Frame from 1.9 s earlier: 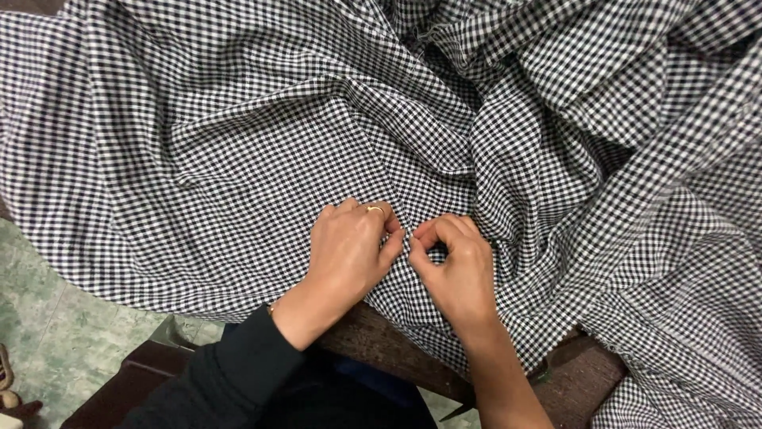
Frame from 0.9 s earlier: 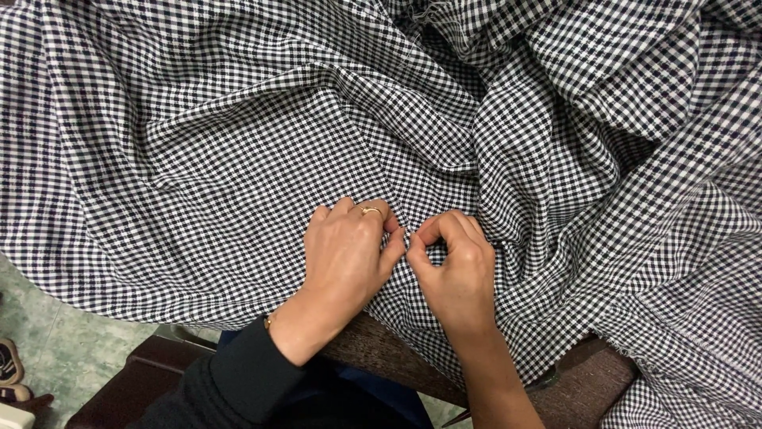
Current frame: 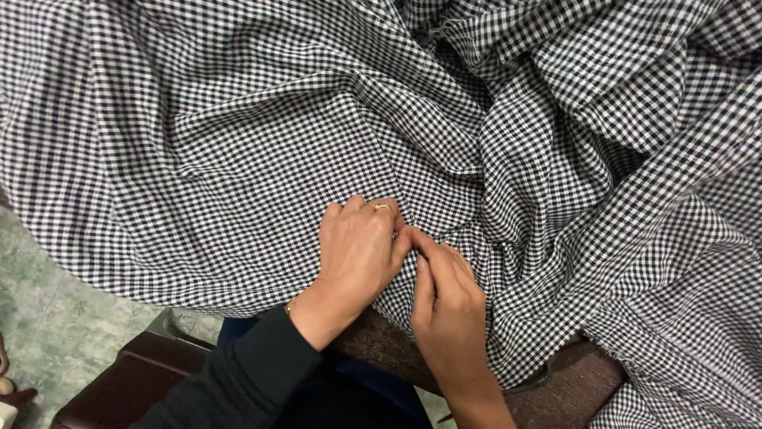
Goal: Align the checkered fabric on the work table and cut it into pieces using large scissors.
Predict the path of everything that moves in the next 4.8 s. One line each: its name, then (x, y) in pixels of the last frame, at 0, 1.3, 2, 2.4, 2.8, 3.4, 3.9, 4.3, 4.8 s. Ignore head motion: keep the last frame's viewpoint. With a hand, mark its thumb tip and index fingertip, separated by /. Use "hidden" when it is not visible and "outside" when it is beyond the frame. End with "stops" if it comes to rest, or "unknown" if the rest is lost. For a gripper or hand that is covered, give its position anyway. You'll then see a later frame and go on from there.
left hand: (409, 227)/(394, 234) (351, 269)/(359, 257) (369, 257)/(354, 240) (350, 250)/(357, 238) (402, 303)/(402, 252) (388, 319)/(392, 264) (366, 318)/(377, 267) (314, 301)/(314, 288) (329, 286)/(324, 284)
right hand: (420, 261)/(412, 231) (373, 293)/(384, 248) (375, 304)/(378, 253) (371, 333)/(361, 266) (387, 337)/(378, 269) (397, 315)/(393, 251) (375, 304)/(373, 248) (372, 303)/(370, 247) (380, 299)/(369, 248)

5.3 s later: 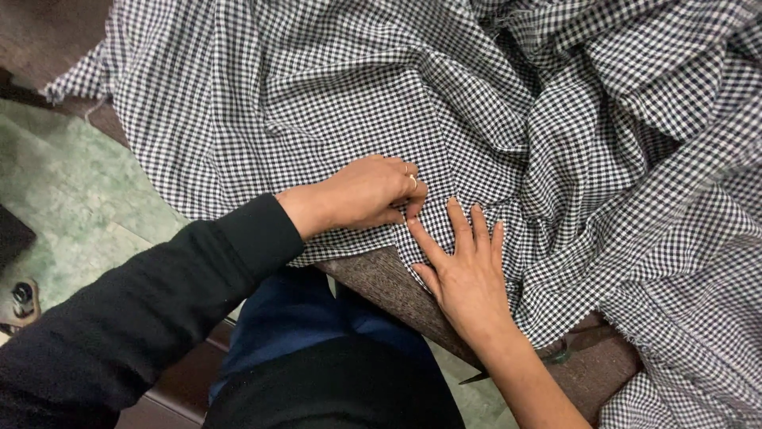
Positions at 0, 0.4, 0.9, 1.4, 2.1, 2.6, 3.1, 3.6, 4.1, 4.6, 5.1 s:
black-and-white checkered fabric: (458, 145) (449, 146) (441, 155) (442, 158) (451, 149) (449, 153) (456, 147) (459, 149) stops
large green-handled scissors: (555, 353) (555, 353) (544, 352) (560, 415) (457, 318) (460, 324) (467, 324) (440, 356) stops
left hand: (405, 221)/(406, 217) (397, 226)/(398, 225) (394, 213)/(398, 225) (393, 213)/(398, 226) (396, 215)/(402, 227) (392, 215)/(405, 227) (403, 210)/(407, 226) (393, 200)/(409, 224) (402, 205)/(422, 222) (425, 213)/(434, 224) (460, 240)/(478, 245)
right hand: (415, 262)/(411, 218) (530, 294)/(545, 273) (514, 347)/(563, 355) (528, 408)/(562, 422) (438, 358)/(431, 337) (446, 362)/(431, 338) (452, 363)/(440, 334) (444, 400)/(445, 379) outside/(457, 367) (450, 422)/(448, 362) (448, 371)/(421, 381)

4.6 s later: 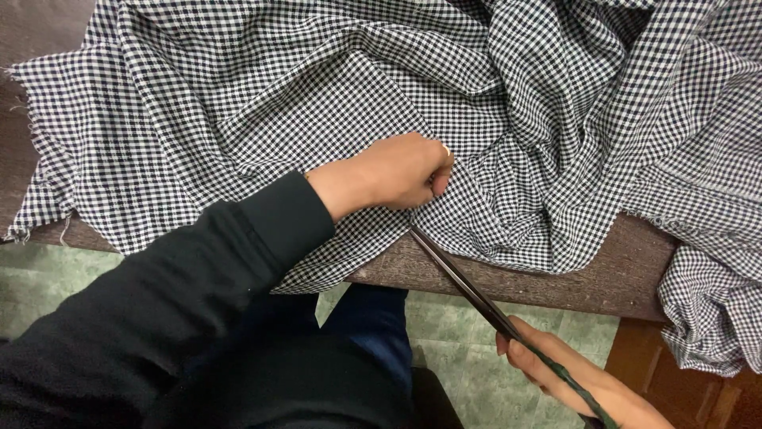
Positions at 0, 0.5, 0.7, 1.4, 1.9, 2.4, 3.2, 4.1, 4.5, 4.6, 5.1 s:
large green-handled scissors: (498, 318) (495, 313) (494, 311) (484, 308) (485, 306) (488, 308) (486, 312) (465, 294) (456, 278) stops
left hand: (421, 192)/(435, 198) (466, 204)/(485, 202) (428, 198)/(436, 201) (349, 281)/(374, 255) (349, 279)/(374, 256) (351, 277)/(375, 255) (352, 277)/(376, 255) (357, 278)/(378, 255) (325, 249)/(333, 210) stops
right hand: (528, 377)/(502, 320) (505, 328)/(484, 346) (505, 330)/(485, 354) (497, 326)/(472, 337) (491, 334)/(481, 321) (484, 328)/(475, 326) (475, 327)/(488, 344) (537, 374)/(480, 300) (448, 297)/(438, 308) (449, 294)/(429, 278) (451, 290)/(433, 285)

